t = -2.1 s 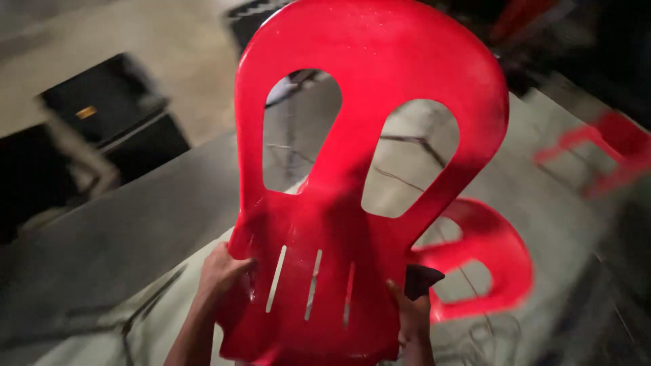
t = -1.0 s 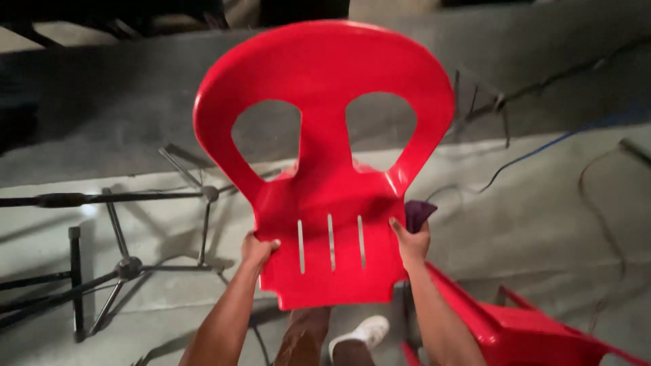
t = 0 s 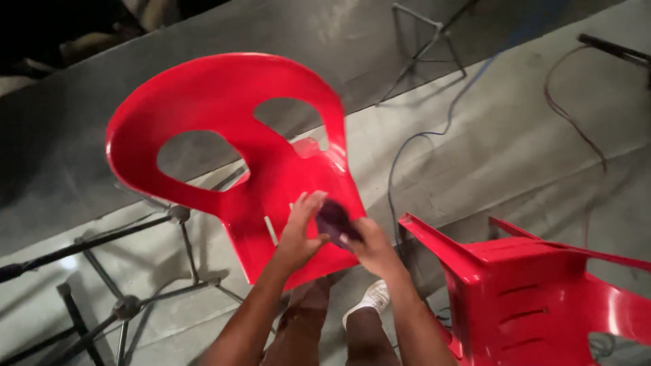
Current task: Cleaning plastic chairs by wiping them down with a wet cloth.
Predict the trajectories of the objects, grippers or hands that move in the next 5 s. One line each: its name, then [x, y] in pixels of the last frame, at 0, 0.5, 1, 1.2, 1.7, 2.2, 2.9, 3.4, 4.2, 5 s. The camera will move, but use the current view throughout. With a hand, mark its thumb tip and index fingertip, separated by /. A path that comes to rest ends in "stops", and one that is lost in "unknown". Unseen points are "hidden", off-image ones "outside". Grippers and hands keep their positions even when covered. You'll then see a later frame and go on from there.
dark purple cloth: [336, 222] [438, 283] [485, 303] [480, 292] [549, 293] [460, 322] [527, 259] [452, 315] [480, 329] [534, 262]
left hand: [327, 239]/[322, 199] [425, 275]/[437, 275] [447, 296]/[463, 289] [453, 291]/[480, 285] [519, 304]/[548, 298] [430, 324]/[458, 319] [500, 271]/[523, 264] [427, 312]/[449, 311] [460, 336]/[483, 331] [505, 268]/[516, 262]
right hand: [347, 233]/[349, 224] [440, 301]/[446, 287] [472, 334]/[484, 325] [463, 309]/[483, 301] [512, 311]/[540, 306] [431, 327]/[457, 330] [501, 279]/[524, 272] [431, 317]/[455, 322] [453, 341]/[480, 339] [500, 274]/[526, 272]

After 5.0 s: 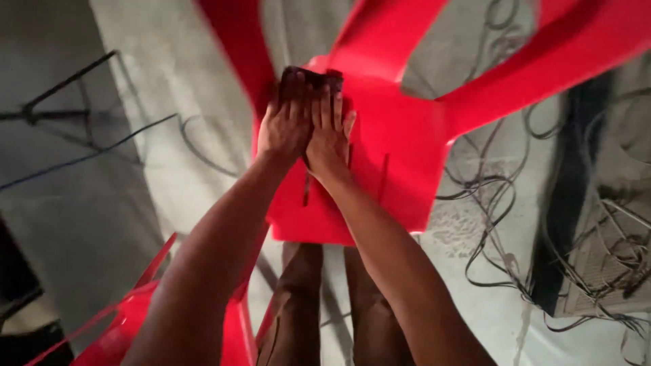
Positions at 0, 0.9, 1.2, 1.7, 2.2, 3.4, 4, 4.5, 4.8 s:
dark purple cloth: [311, 84] [351, 182] [406, 136] [524, 115] [389, 65] [341, 73] [301, 219] [374, 242] [355, 221]
left hand: [306, 125]/[306, 104] [360, 210]/[356, 180] [423, 168]/[413, 136] [500, 148]/[509, 109] [355, 95]/[374, 50] [324, 114]/[333, 90] [299, 243]/[299, 215] [366, 263]/[371, 240] [342, 239]/[342, 221]
right hand: [311, 136]/[319, 101] [371, 214]/[367, 188] [427, 171]/[426, 145] [542, 143]/[537, 116] [379, 91]/[387, 51] [357, 105]/[355, 92] [310, 240]/[311, 215] [369, 269]/[378, 249] [346, 242]/[353, 224]

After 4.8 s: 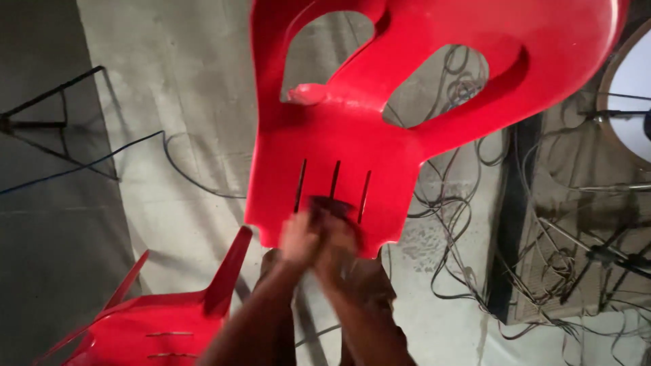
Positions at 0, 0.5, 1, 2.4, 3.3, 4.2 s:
dark purple cloth: [328, 210] [317, 203] [307, 190] [249, 173] [340, 148] [235, 190]
left hand: [317, 230]/[315, 214] [315, 231]/[315, 216] [301, 210]/[298, 198] [243, 209]/[245, 178] [332, 179]/[338, 149] [245, 220]/[238, 189]
right hand: [319, 227]/[325, 210] [326, 236]/[324, 209] [306, 216]/[312, 194] [256, 210]/[252, 182] [333, 185]/[344, 158] [255, 223]/[249, 200]

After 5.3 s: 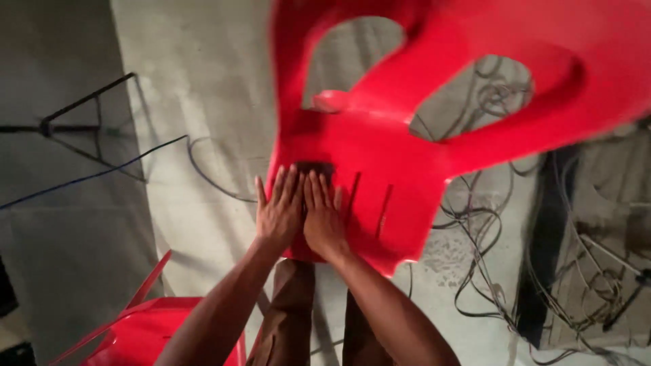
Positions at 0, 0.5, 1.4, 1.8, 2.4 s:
dark purple cloth: [310, 173] [278, 173] [346, 120] [407, 186] [321, 232]
left hand: [299, 203]/[302, 174] [276, 209]/[277, 190] [347, 162]/[349, 130] [393, 214]/[408, 188] [312, 272]/[318, 241]
right hand: [312, 210]/[309, 179] [273, 211]/[273, 187] [361, 154]/[359, 130] [397, 217]/[413, 194] [324, 271]/[329, 243]

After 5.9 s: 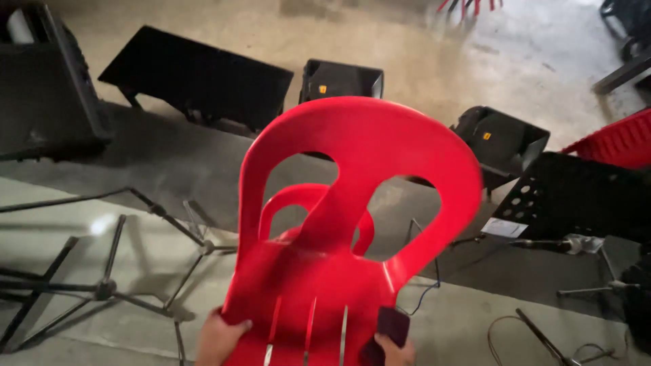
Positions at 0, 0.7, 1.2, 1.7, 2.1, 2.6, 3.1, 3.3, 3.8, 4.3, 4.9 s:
red plastic chair: [320, 249] [317, 241] [349, 290] stops
dark purple cloth: hidden [365, 288] [350, 318] outside outside outside outside outside outside outside outside
left hand: [248, 327]/[227, 313] [270, 285]/[258, 278] [336, 323]/[335, 313] outside outside outside outside outside outside outside outside

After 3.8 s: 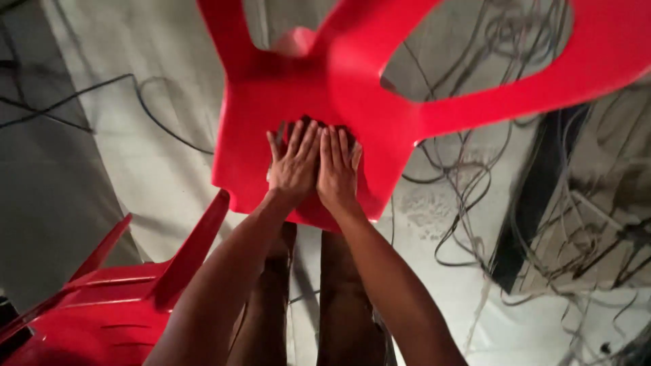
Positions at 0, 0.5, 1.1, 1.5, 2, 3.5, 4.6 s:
dark purple cloth: [315, 132] [361, 92] [298, 195] [263, 127] [372, 98] [365, 124] [375, 118]
left hand: [314, 166]/[320, 135] [359, 132]/[365, 99] [282, 228]/[294, 198] [262, 157]/[262, 122] [372, 130]/[382, 97] [363, 154]/[371, 123] [375, 150]/[381, 117]
right hand: [324, 164]/[327, 136] [364, 129]/[373, 101] [298, 228]/[303, 202] [271, 151]/[271, 122] [376, 128]/[390, 100] [365, 158]/[377, 130] [376, 153]/[388, 124]

